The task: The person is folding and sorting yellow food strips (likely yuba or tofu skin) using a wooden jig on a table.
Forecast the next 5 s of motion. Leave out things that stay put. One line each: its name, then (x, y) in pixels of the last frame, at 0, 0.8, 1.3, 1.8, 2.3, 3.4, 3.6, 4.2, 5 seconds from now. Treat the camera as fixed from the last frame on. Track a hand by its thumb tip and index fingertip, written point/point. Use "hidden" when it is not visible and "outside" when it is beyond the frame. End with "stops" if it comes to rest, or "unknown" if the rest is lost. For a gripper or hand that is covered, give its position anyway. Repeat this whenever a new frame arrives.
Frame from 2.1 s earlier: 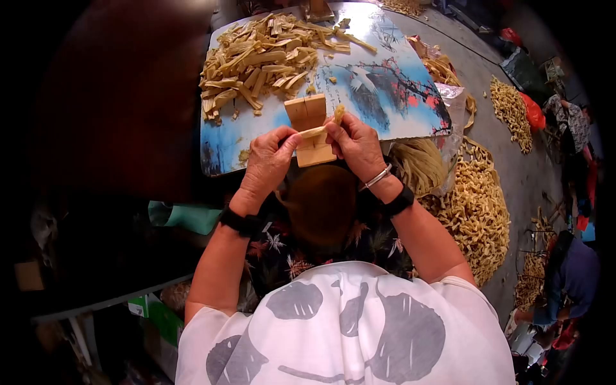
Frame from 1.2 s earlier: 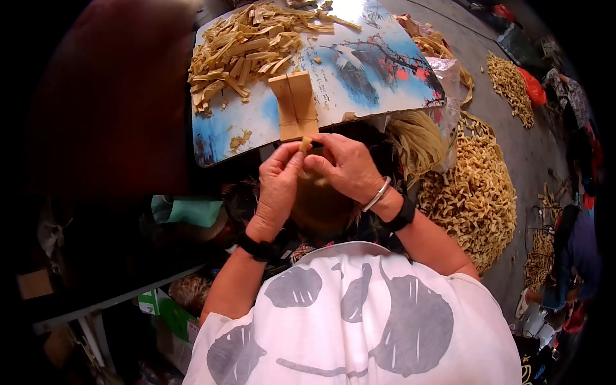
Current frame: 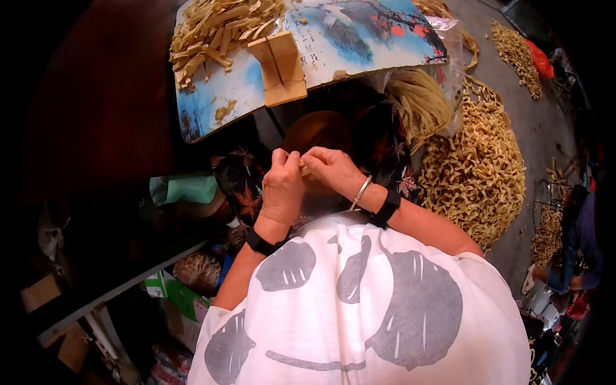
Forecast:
yellow tofu skin strip: (304, 168) (301, 156) (295, 145) (318, 143) (301, 142) (251, 109) (286, 120) (311, 170) (307, 166)
left hand: (296, 167)/(300, 151) (282, 155)/(287, 159) (299, 157)/(306, 148) (304, 165)/(306, 164) (285, 155)/(289, 158) (244, 100)/(254, 97) (284, 130)/(286, 119) (310, 163)/(317, 161) (300, 164)/(306, 153)
right hand: (305, 161)/(305, 164) (314, 152)/(319, 157) (308, 154)/(313, 142) (300, 160)/(303, 156) (308, 127)/(304, 131) (317, 77)/(312, 77) (306, 135)/(304, 117) (305, 184)/(306, 180) (310, 162)/(311, 163)

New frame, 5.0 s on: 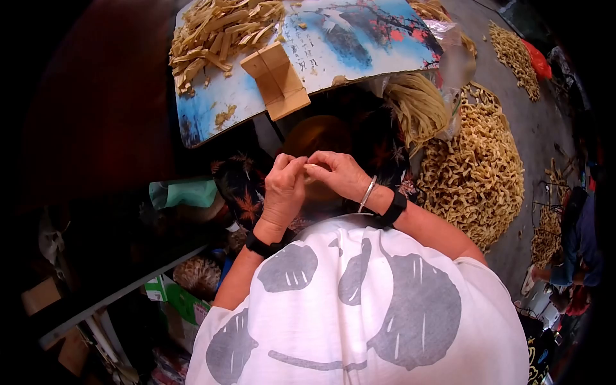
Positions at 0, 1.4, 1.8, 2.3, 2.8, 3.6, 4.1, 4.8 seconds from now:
yellow tofu skin strip: (307, 171) (313, 153) (316, 149) (296, 134) (259, 73) (303, 157) (318, 165) (306, 164)
left hand: (299, 169)/(306, 159) (313, 171)/(321, 168) (302, 165)/(308, 175) (280, 146)/(282, 149) (252, 74)/(258, 80) (296, 158)/(303, 160) (303, 165)/(313, 153) (298, 160)/(298, 151)
right hand: (310, 167)/(310, 168) (303, 157)/(303, 156) (303, 164)/(307, 160) (305, 122)/(306, 124) (288, 67)/(289, 62) (300, 158)/(296, 150) (321, 151)/(320, 161) (310, 158)/(303, 164)

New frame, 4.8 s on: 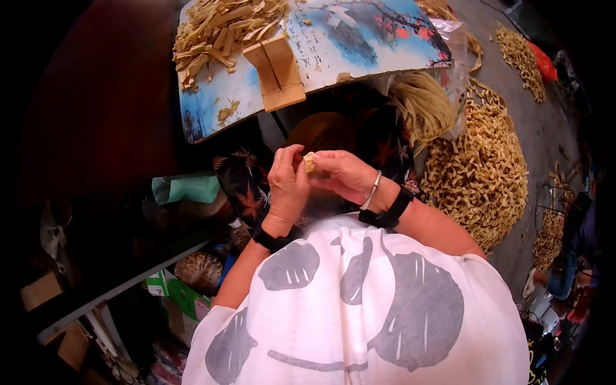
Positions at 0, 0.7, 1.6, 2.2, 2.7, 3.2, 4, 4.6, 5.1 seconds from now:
yellow tofu skin strip: (309, 162) (294, 149) (318, 141) (275, 68) (249, 70) (299, 120) (321, 162) (312, 155) (304, 151)
left hand: (301, 158)/(301, 148) (299, 153)/(300, 144) (305, 162)/(305, 163) (258, 77)/(258, 83) (246, 72)/(249, 78) (294, 134)/(298, 124) (302, 164)/(312, 153) (302, 159)/(309, 144) (302, 157)/(303, 156)
right hand: (313, 155)/(306, 162) (310, 160)/(317, 156) (306, 156)/(309, 154) (293, 58)/(293, 54) (297, 70)/(299, 66) (289, 128)/(289, 116) (323, 156)/(325, 155) (312, 154)/(311, 156) (308, 151)/(308, 143)

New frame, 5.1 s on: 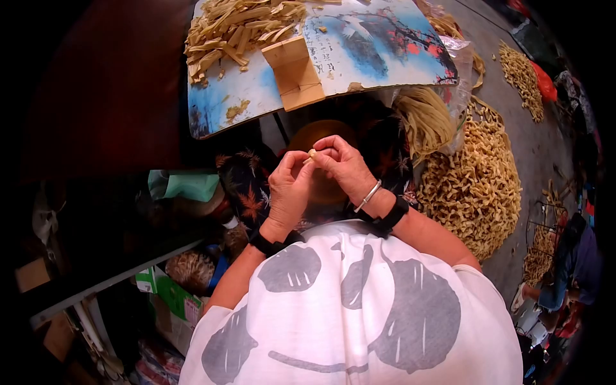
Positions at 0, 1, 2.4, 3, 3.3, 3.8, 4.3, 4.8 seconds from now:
yellow tofu skin strip: (311, 156) (327, 141) (274, 75) (273, 87) (271, 70) (268, 100) (275, 153) (320, 144)
yellow tofu skin knot: hidden hidden (311, 64) (297, 88) (293, 70) (302, 75) (323, 123) hidden
left hand: (309, 161)/(309, 161) (302, 157)/(315, 166) (273, 76)/(270, 79) (292, 87)/(292, 89) (287, 68)/(287, 70) (281, 69)/(278, 71) (258, 109)/(288, 115) (314, 157)/(314, 154)
right hand: (315, 156)/(315, 148) (307, 159)/(319, 145) (310, 67)/(313, 61) (304, 89)/(309, 87) (298, 71)/(306, 71) (305, 75)/(307, 77) (328, 117)/(319, 113) (314, 149)/(312, 143)

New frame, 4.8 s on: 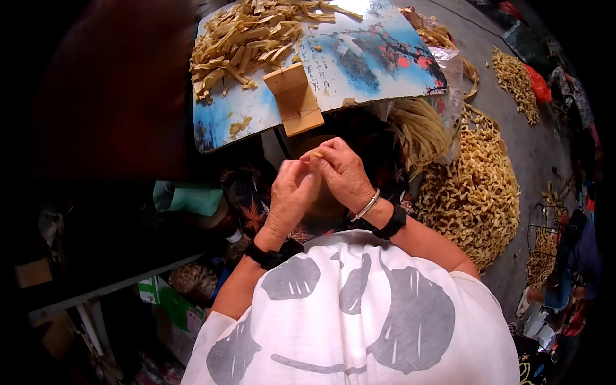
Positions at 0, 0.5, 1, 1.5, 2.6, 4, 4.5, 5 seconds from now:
yellow tofu skin strip: (317, 157) (319, 173) (327, 179) (318, 176) (309, 179) (286, 179) (300, 180) (303, 174)
left hand: (311, 169)/(312, 166) (318, 183)/(319, 183) (322, 182)/(324, 179) (315, 179)/(317, 178) (297, 176)/(301, 177) (285, 177)/(292, 163) (305, 186)/(313, 180) (299, 189)/(307, 200)
right hand: (311, 161)/(310, 156) (327, 190)/(327, 186) (330, 166)/(332, 173) (326, 175)/(327, 171) (322, 180)/(321, 175) (299, 164)/(305, 161) (295, 174)/(299, 169) (298, 186)/(306, 179)

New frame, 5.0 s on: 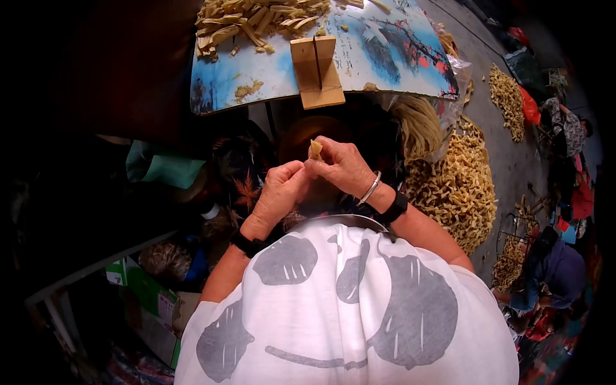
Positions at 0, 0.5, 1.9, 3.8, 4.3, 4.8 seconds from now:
yellow tofu skin strip: (315, 151) (329, 148) (321, 60) hidden hidden hidden
left hand: (309, 167)/(315, 179) (318, 167)/(320, 176) (313, 63)/(316, 63) unknown
right hand: (308, 163)/(315, 157) (319, 157)/(323, 161) (325, 63)/(326, 61) unknown

